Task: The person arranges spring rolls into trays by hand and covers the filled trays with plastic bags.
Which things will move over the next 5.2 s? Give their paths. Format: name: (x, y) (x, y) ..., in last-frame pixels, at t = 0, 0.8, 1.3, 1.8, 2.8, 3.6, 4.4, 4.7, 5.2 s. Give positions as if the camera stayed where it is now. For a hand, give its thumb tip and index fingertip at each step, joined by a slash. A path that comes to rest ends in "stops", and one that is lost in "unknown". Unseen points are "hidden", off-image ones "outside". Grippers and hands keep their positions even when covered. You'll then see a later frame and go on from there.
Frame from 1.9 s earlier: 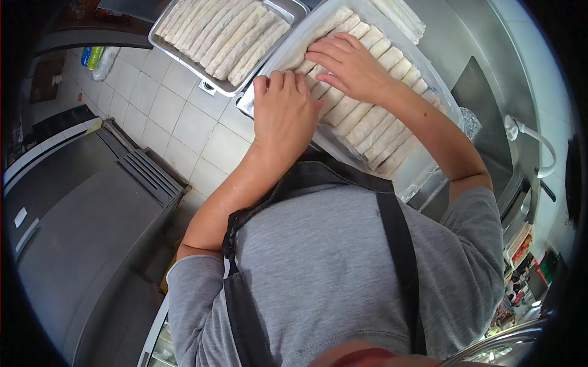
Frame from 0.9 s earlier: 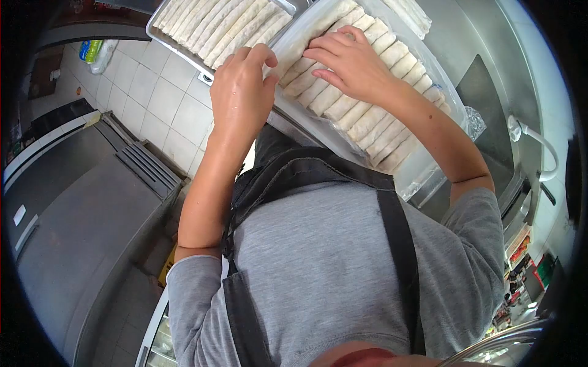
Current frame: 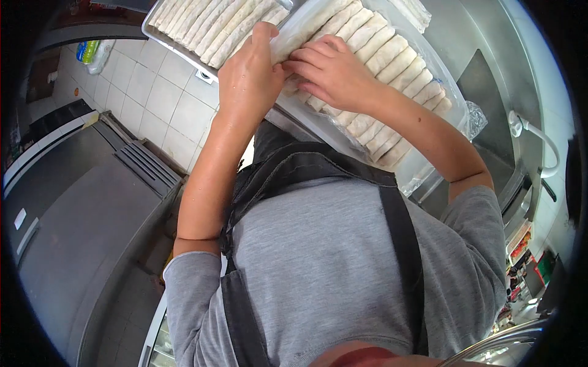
left hand: (277, 64)/(273, 34) (275, 72)/(270, 38) (313, 79)/(314, 46) (336, 86)/(322, 42) (190, 19)/(194, 5) (175, 1)/outside (171, 3)/outside (195, 1)/outside (171, 14)/outside
right hand: (301, 85)/(292, 69) (307, 91)/(292, 76) (340, 27)/(334, 5) (329, 48)/(323, 13) (354, 66)/(372, 30) (391, 84)/(426, 76) (356, 101)/(382, 88) (350, 99)/(389, 89) (403, 88)/(440, 92)

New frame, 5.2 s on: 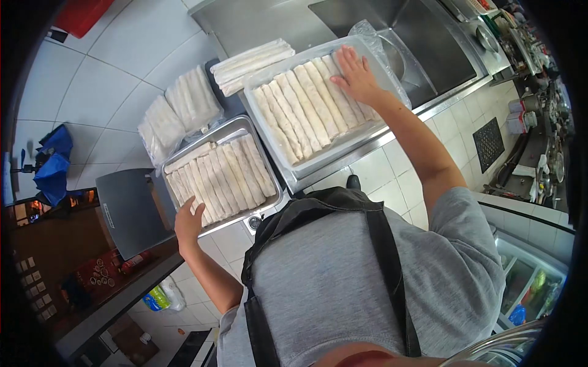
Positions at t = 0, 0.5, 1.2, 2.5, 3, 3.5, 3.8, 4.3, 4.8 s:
left hand: (203, 205)/(193, 197) (254, 188)/(234, 175) (305, 141)/(283, 129) (310, 116)/(296, 82) (351, 96)/(337, 70) (371, 86)/(354, 62) (371, 86)/(357, 64) (428, 29)/(422, 21) (525, 90)/(526, 88)
right hand: (330, 81)/(338, 54) (360, 89)/(356, 58) (403, 86)/(397, 71) (421, 157)/(422, 146) (418, 220)/(419, 214) (429, 227)/(429, 223) (456, 201)/(455, 196) (481, 195)/(479, 192) (469, 209)/(467, 208)

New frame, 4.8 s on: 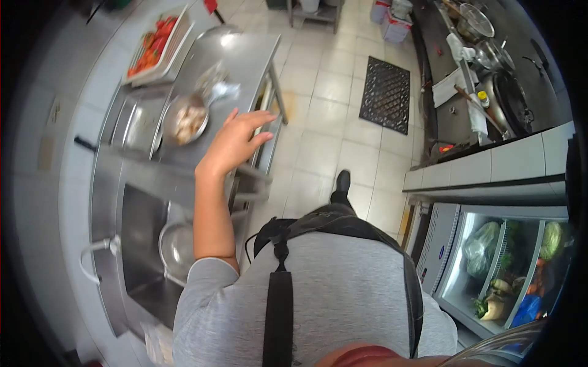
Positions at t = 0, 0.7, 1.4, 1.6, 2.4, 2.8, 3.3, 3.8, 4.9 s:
left hand: (265, 135)/(268, 116) (258, 35)/(248, 33) outside outside outside outside outside outside outside
right hand: (392, 252)/(391, 249) (398, 79)/(396, 77) (381, 49)/(384, 51) (334, 7)/(334, 5) outside outside outside outside outside

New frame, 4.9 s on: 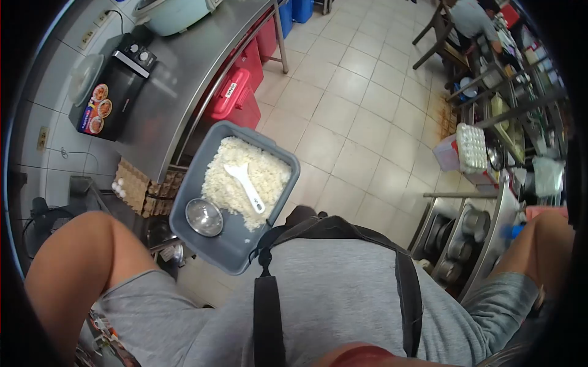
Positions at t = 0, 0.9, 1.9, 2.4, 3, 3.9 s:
empty clear plastic bag: hidden hidden outside outside outside (295, 39)

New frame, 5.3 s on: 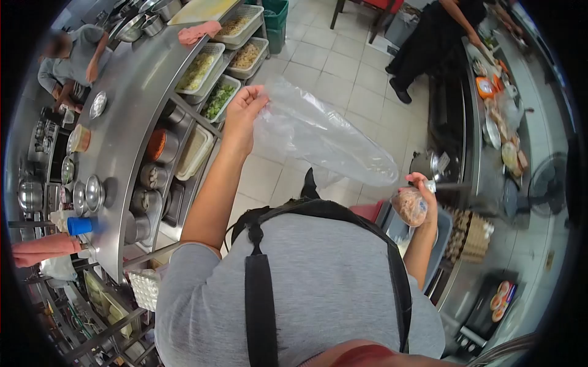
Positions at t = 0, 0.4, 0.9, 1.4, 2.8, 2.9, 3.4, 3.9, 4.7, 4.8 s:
empty clear plastic bag: (317, 133) (272, 48) outside outside outside outside outside outside stops
small knotted bag of pinkish food: (410, 205) (370, 38) (399, 55) outside outside outside outside outside stops
left hand: (265, 95)/(265, 89) (246, 5)/(246, 5) outside outside outside outside outside outside outside outside
right hand: (420, 178)/(408, 178) (374, 19)/(363, 22) (410, 51)/(400, 54) outside outside outside outside outside outside outside

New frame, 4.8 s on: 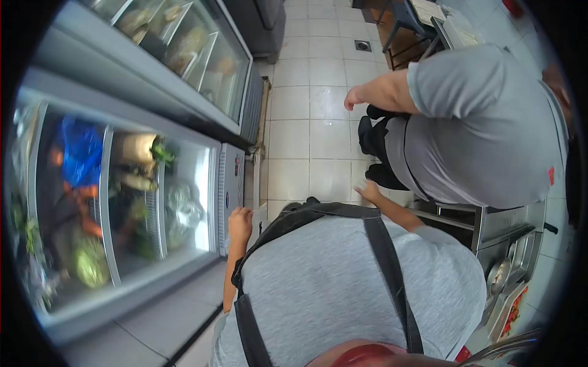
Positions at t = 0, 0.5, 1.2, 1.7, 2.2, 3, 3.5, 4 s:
empty clear plastic bag: (258, 220) (231, 98) outside outside outside outside outside outside
small knotted bag of pinkish food: (348, 146) (306, 81) (366, 33) outside (459, 12) (462, 19) stops
left hand: (251, 213)/(250, 211) (235, 81)/(235, 81) outside outside outside outside outside outside
right hand: (352, 191)/(361, 183) (296, 64)/(301, 68) (367, 24)/(369, 30) outside (468, 8)/(469, 13) outside outside outside

